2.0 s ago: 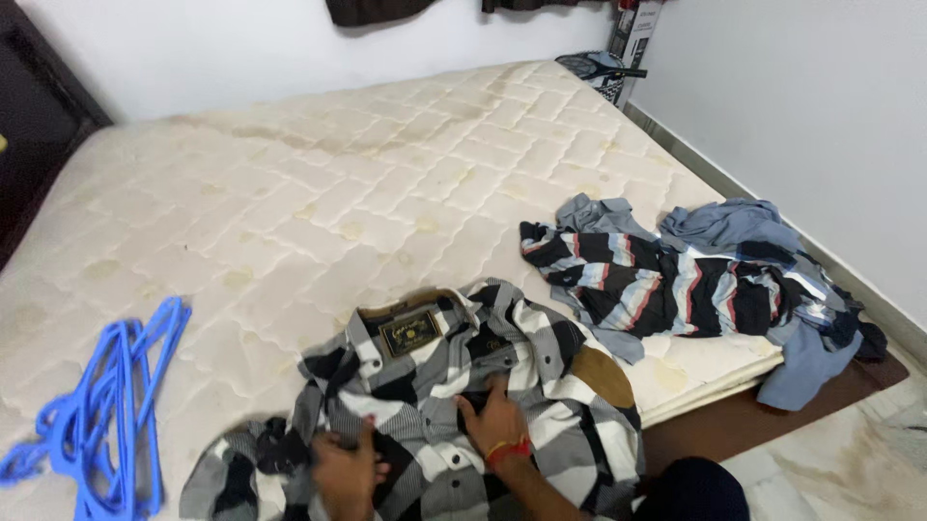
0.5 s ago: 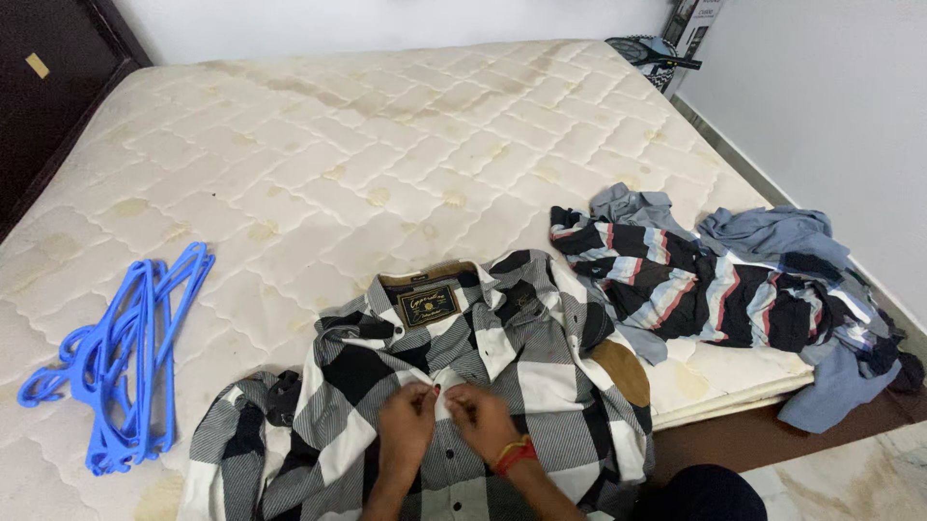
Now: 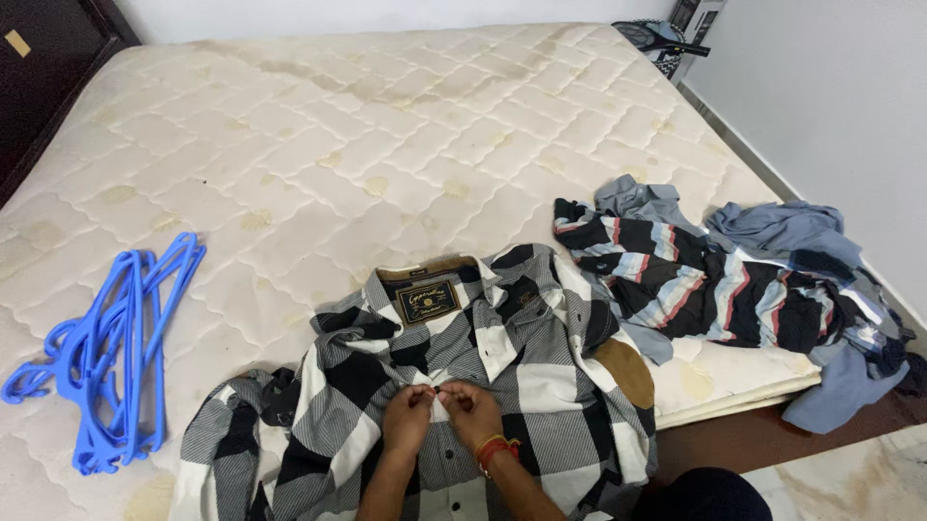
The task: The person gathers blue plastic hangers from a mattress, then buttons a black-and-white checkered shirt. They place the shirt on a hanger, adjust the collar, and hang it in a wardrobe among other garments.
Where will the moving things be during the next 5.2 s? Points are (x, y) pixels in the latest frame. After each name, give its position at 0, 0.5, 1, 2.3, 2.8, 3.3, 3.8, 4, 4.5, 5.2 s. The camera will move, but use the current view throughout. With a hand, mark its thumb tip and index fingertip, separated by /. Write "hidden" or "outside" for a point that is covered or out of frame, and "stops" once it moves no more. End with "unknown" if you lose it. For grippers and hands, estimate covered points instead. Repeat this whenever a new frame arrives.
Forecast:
left hand: (432, 392)/(433, 391) (434, 397)/(439, 398) (431, 408)/(433, 407) (324, 376)/(305, 375) (446, 400)/(442, 401) (446, 399)/(450, 399) (445, 409)/(449, 407) (446, 403)/(443, 408) (338, 405)/(348, 415) (438, 404)/(436, 406)
right hand: (440, 396)/(441, 391) (447, 397)/(445, 396) (444, 407)/(441, 404) (552, 331)/(556, 329) (460, 404)/(461, 395) (454, 401)/(456, 400) (456, 409)/(456, 406) (451, 415)/(449, 410) (526, 354)/(526, 366) (449, 404)/(449, 397)

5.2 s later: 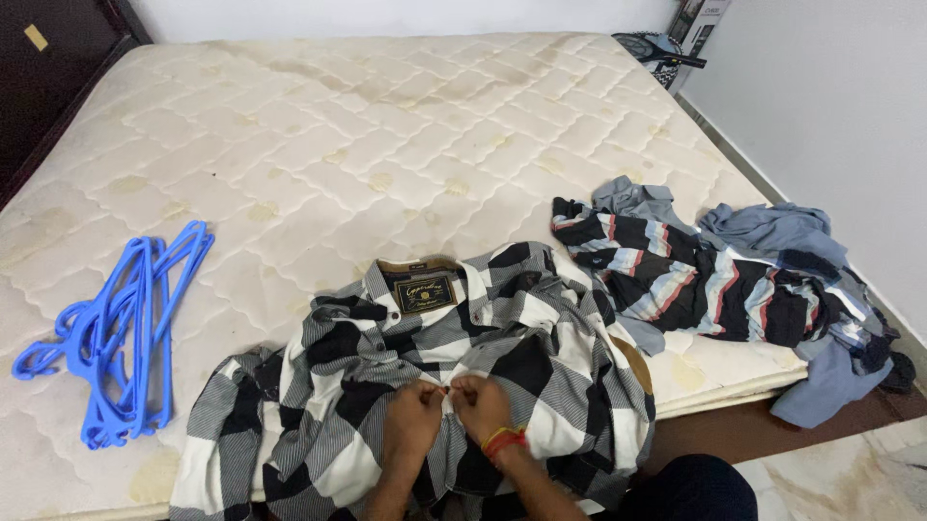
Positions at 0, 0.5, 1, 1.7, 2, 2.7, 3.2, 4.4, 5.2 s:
black-and-white checkered shirt: (439, 394) (440, 391) (441, 391) (440, 394) (442, 392) (437, 391) (438, 387) (449, 393) (456, 378)
blue plastic hanger: (113, 336) (113, 336) (113, 336) (113, 336) (113, 336) (113, 336) (113, 336) (114, 335) (134, 345)
left hand: (441, 388)/(439, 391) (437, 393)/(440, 394) (439, 394)/(442, 395) (438, 400)/(443, 401) (440, 394)/(441, 395) (425, 390)/(391, 378) (345, 424)/(356, 375) (144, 424)/(141, 422) (141, 445)/(161, 434)
right hand: (451, 390)/(451, 383) (450, 395)/(452, 396) (448, 394)/(452, 396) (451, 405)/(450, 403) (451, 401)/(452, 406) (459, 375)/(493, 371) (557, 394)/(549, 345) (463, 295)/(465, 288) (279, 328)/(282, 327)

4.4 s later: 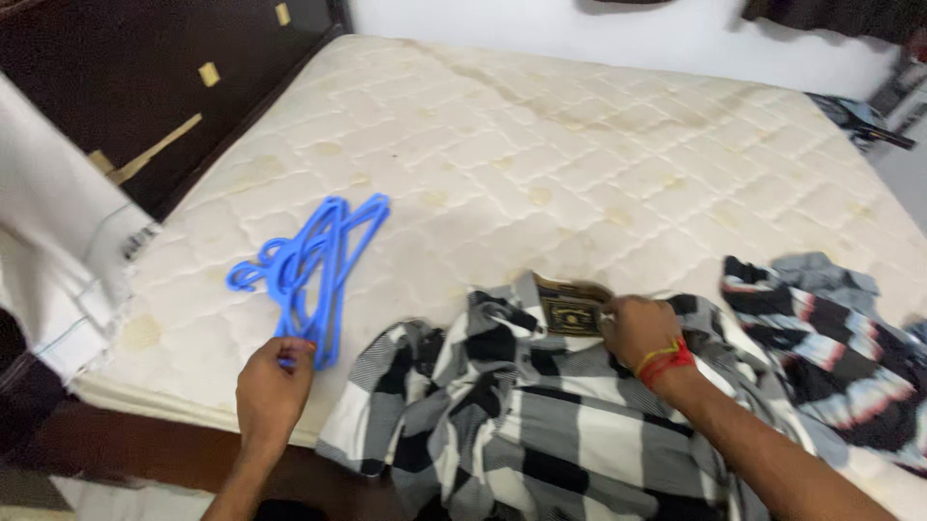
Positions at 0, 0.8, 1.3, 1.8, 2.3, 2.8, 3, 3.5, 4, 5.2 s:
black-and-white checkered shirt: (565, 412) (575, 400) (575, 400) (575, 400) (575, 400) (575, 400) (575, 400) (581, 388) (570, 386) (601, 393)
blue plastic hanger: (304, 271) (310, 283) (351, 228) (452, 207) (560, 219) (634, 263) (618, 273) (519, 274) (498, 281) (670, 273)
left hand: (313, 353)/(307, 350) (303, 369)/(315, 365) (302, 341)/(308, 333) (358, 314)/(366, 306) (430, 295)/(433, 288) (478, 279)/(485, 274) (464, 285)/(471, 278) (394, 303)/(399, 299) (376, 311)/(381, 308) (518, 294)/(525, 294)
right hand: (606, 321)/(607, 314) (434, 303)/(435, 302) (477, 254)/(479, 251) (615, 156)/(605, 150) (704, 184)/(696, 172) (756, 284)/(746, 272) (735, 293)/(725, 281) (634, 377)/(631, 321) (662, 315)/(651, 306) (596, 320)/(587, 301)

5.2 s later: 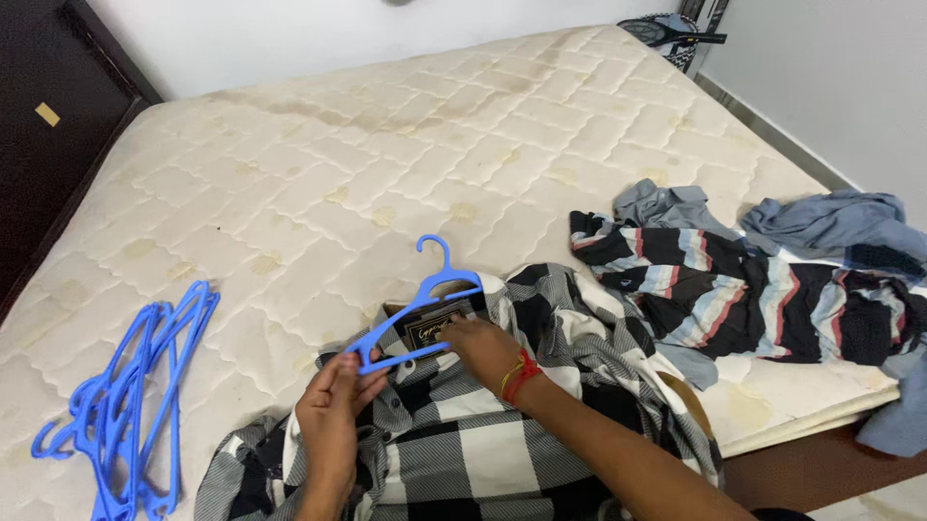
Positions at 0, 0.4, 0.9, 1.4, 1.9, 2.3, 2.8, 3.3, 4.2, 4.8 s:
black-and-white checkered shirt: (478, 420) (467, 412) (463, 408) (473, 405) (467, 409) (461, 415) (468, 417) (460, 420) (454, 413) (456, 406)
blue plastic hanger: (442, 307) (434, 301) (474, 296) (462, 299) (435, 314) (435, 314) (435, 314) (435, 314) (428, 314) (416, 304)
left hand: (340, 362)/(358, 352) (410, 378)/(398, 367) (371, 353)/(345, 337) (416, 361)/(407, 350) (428, 387)/(429, 369) (428, 372)/(426, 361) (449, 380)/(439, 372) (408, 368)/(406, 366) (421, 365)/(421, 348) (426, 338)/(410, 322)
right hand: (452, 345)/(439, 328) (457, 340)/(442, 331) (488, 344)/(472, 338) (468, 347)/(463, 346) (496, 316)/(503, 301) (476, 372)/(474, 366) (493, 390)/(495, 374) (469, 378)/(451, 359) (566, 271)/(571, 264) (460, 361)/(462, 357)

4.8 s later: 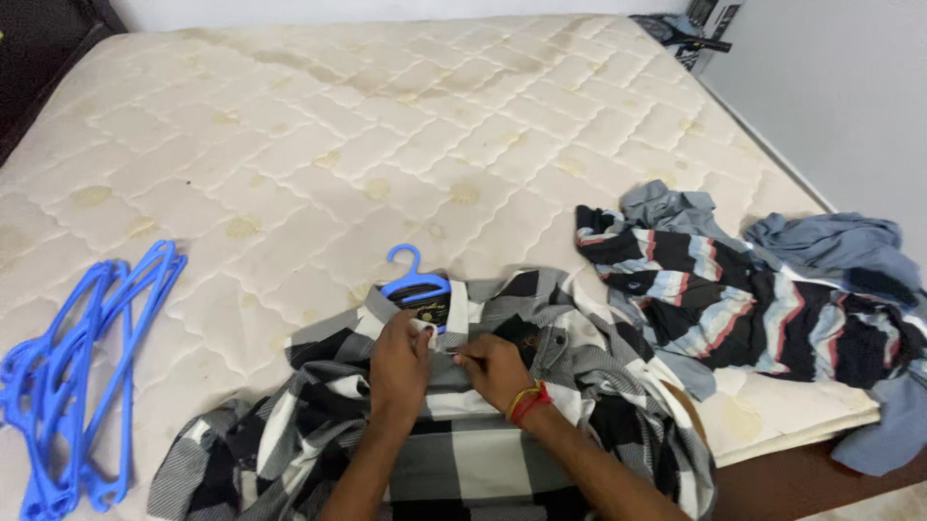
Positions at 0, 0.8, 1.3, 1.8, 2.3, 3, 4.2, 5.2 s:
left hand: (426, 333)/(411, 315) (428, 344)/(430, 345) (435, 358)/(439, 354) stops
right hand: (460, 359)/(461, 354) (451, 344)/(451, 346) (452, 353)/(448, 351) (446, 358)/(443, 361) stops

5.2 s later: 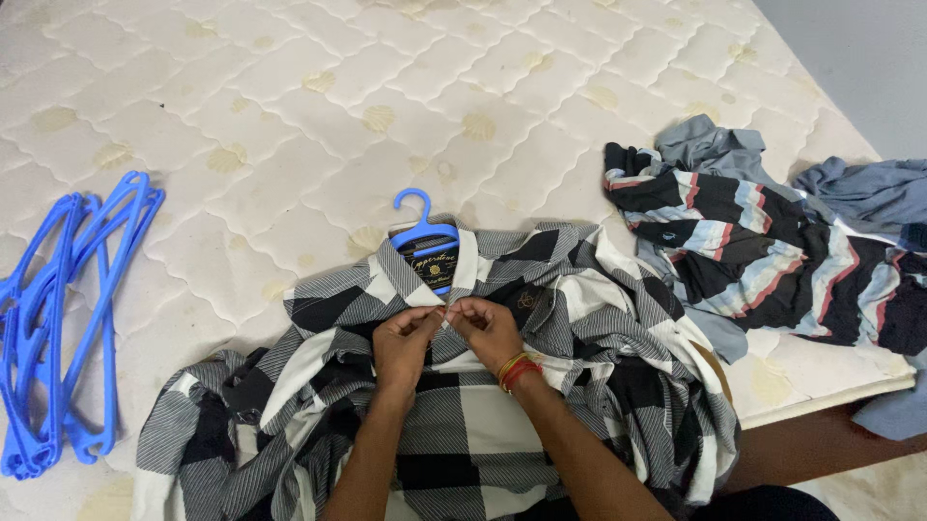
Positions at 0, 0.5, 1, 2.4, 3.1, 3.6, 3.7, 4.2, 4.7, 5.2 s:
left hand: (438, 315)/(441, 310) (435, 311)/(434, 306) (433, 309)/(443, 318) (436, 339)/(443, 342) (431, 347)/(439, 345) stops
right hand: (450, 318)/(448, 315) (447, 315)/(445, 313) (450, 313)/(447, 318) (452, 346)/(453, 338) (448, 368)/(442, 353) (446, 368)/(440, 353) (446, 367)/(442, 352) stops

